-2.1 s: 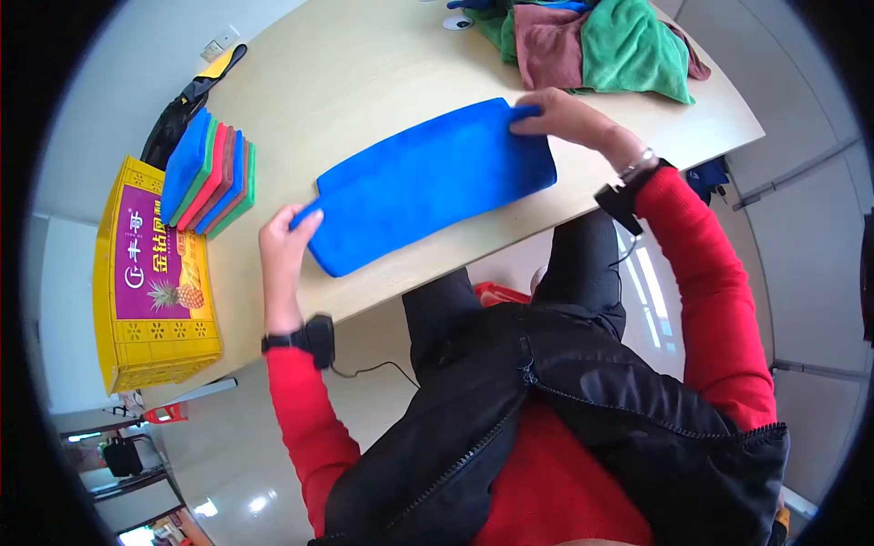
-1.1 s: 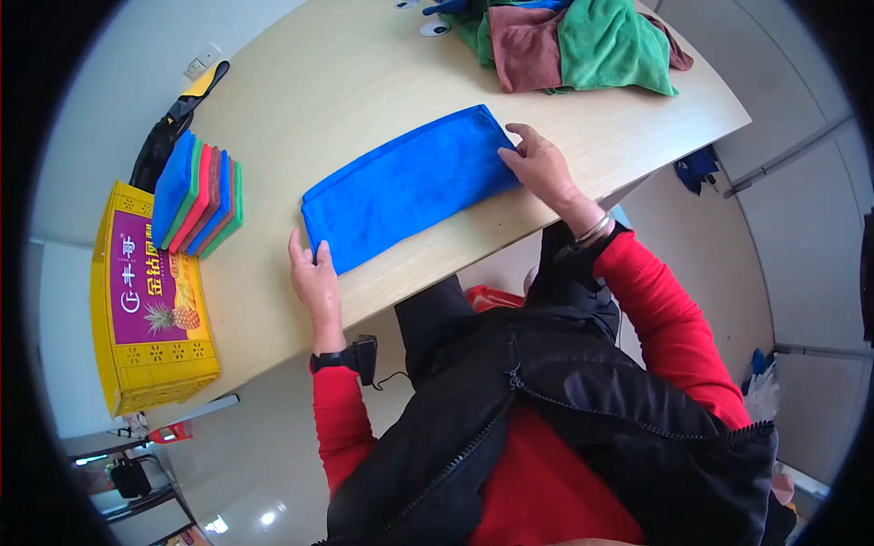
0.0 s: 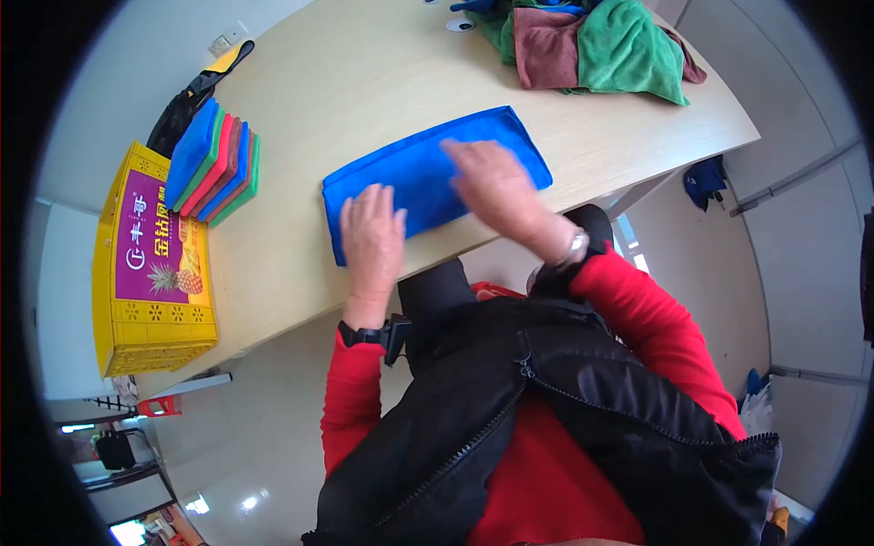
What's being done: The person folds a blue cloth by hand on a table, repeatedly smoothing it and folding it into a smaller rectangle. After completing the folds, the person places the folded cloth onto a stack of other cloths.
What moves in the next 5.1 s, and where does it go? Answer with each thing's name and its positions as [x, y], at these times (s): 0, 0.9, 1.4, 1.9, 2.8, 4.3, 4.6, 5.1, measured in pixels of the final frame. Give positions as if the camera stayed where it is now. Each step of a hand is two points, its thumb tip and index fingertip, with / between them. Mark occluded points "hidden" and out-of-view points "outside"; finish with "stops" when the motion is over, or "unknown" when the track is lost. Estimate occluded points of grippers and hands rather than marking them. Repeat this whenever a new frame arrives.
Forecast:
blue cloth: [432, 183] [433, 178] [430, 175] [433, 190] [438, 201] stops
left hand: [398, 215]/[384, 184] [393, 196]/[376, 164] [384, 187]/[367, 161] [366, 210]/[341, 187] [395, 220]/[371, 191] [412, 217]/[386, 184] [421, 215]/[399, 182] [419, 207]/[390, 177]
right hand: [460, 179]/[453, 144] [461, 157]/[469, 121] [453, 157]/[454, 125] [482, 155]/[488, 122] [459, 178]/[458, 143] [455, 187]/[451, 148] [442, 199]/[436, 163] [429, 202]/[424, 165]

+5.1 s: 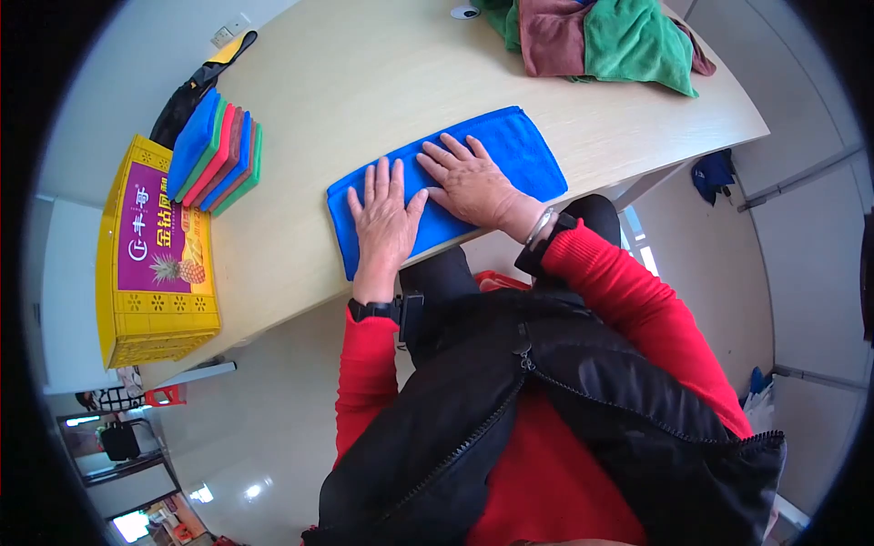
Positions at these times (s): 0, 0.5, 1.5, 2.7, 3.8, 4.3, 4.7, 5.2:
blue cloth: [440, 187] [447, 186] [473, 175] [434, 191] [471, 161] [480, 166] [475, 166] [471, 162]
left hand: [420, 194]/[391, 164] [405, 206]/[372, 175] [413, 202]/[399, 225] [328, 182]/[335, 174] [500, 136]/[484, 139] [455, 132]/[445, 138] [436, 173]/[414, 143] [440, 179]/[418, 147]
right hand: [430, 189]/[425, 152] [456, 176]/[460, 134] [464, 192]/[477, 180] [409, 194]/[414, 155] [463, 278]/[470, 256] [461, 268]/[451, 235] [466, 272]/[450, 235] [448, 169]/[451, 130]

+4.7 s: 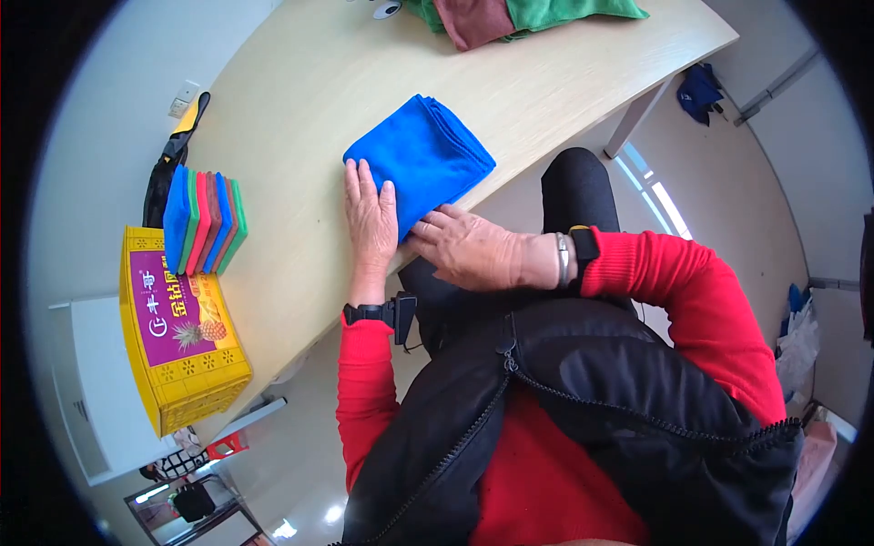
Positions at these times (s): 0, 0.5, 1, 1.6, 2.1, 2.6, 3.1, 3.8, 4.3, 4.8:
left hand: [385, 182]/[359, 159] [393, 186]/[364, 161] [392, 180]/[360, 157] [404, 175]/[371, 152] [407, 175]/[373, 151] [404, 176]/[375, 152] [387, 169]/[363, 147] [410, 192]/[386, 165] [411, 230]/[391, 208] [403, 227]/[396, 209]
right hand: [437, 270]/[412, 239] [395, 174]/[387, 136] [458, 110]/[461, 89] [436, 131]/[446, 116] [436, 124]/[445, 115] [387, 166]/[382, 130] [392, 163]/[389, 129] [411, 165]/[401, 136] unknown

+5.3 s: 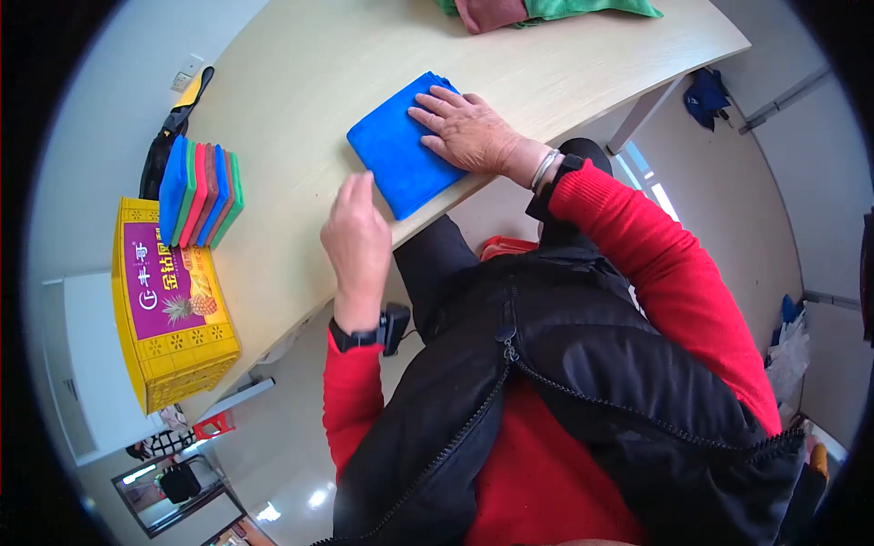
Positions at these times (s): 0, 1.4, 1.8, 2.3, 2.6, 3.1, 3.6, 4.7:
blue cloth: [414, 142] [418, 142] [408, 146] [414, 141] [412, 149] [414, 147] [397, 152] [415, 149]
left hand: [378, 200]/[369, 166] [378, 145]/[362, 121] [391, 200]/[366, 187] [414, 140]/[391, 114] [400, 139]/[371, 119] [407, 128]/[378, 111] [411, 154]/[373, 133] [401, 141]/[367, 123]
right hand: [422, 138]/[414, 107] [462, 173]/[448, 140] [437, 123]/[425, 107] [412, 147]/[408, 106] [411, 139]/[412, 96] [409, 138]/[397, 104] [411, 149]/[394, 117] [401, 134]/[392, 102]

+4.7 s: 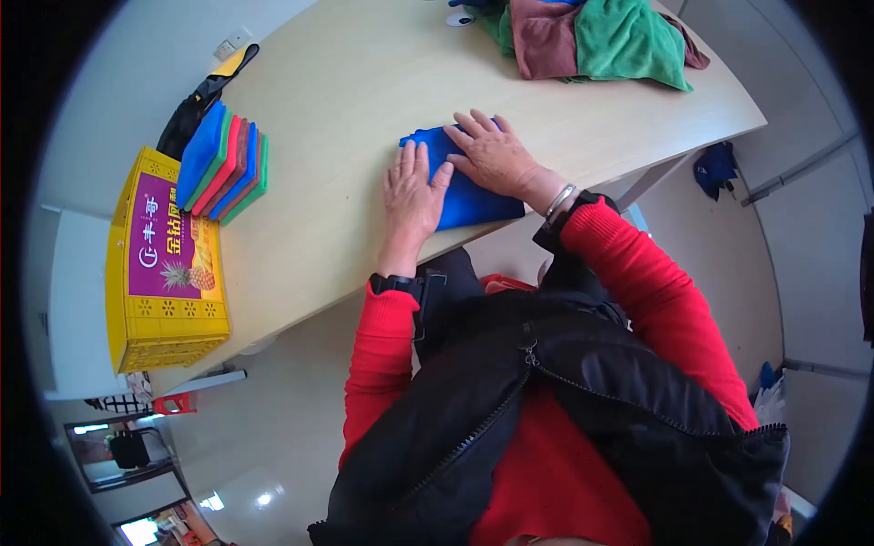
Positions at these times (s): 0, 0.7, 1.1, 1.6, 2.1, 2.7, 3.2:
blue cloth: [460, 176] [463, 175] [462, 174] [465, 172] [455, 180] [333, 279] [151, 135]
left hand: [452, 165]/[420, 141] [457, 167]/[427, 140] [456, 181]/[429, 154] [458, 159]/[437, 133] [440, 261]/[443, 251] [308, 293]/[308, 273] [140, 152]/[148, 145]
right hand: [451, 159]/[448, 127] [463, 168]/[469, 130] [474, 182]/[478, 144] [467, 158]/[472, 123] [450, 173]/[449, 136] [440, 206]/[431, 172] [473, 195]/[463, 163]

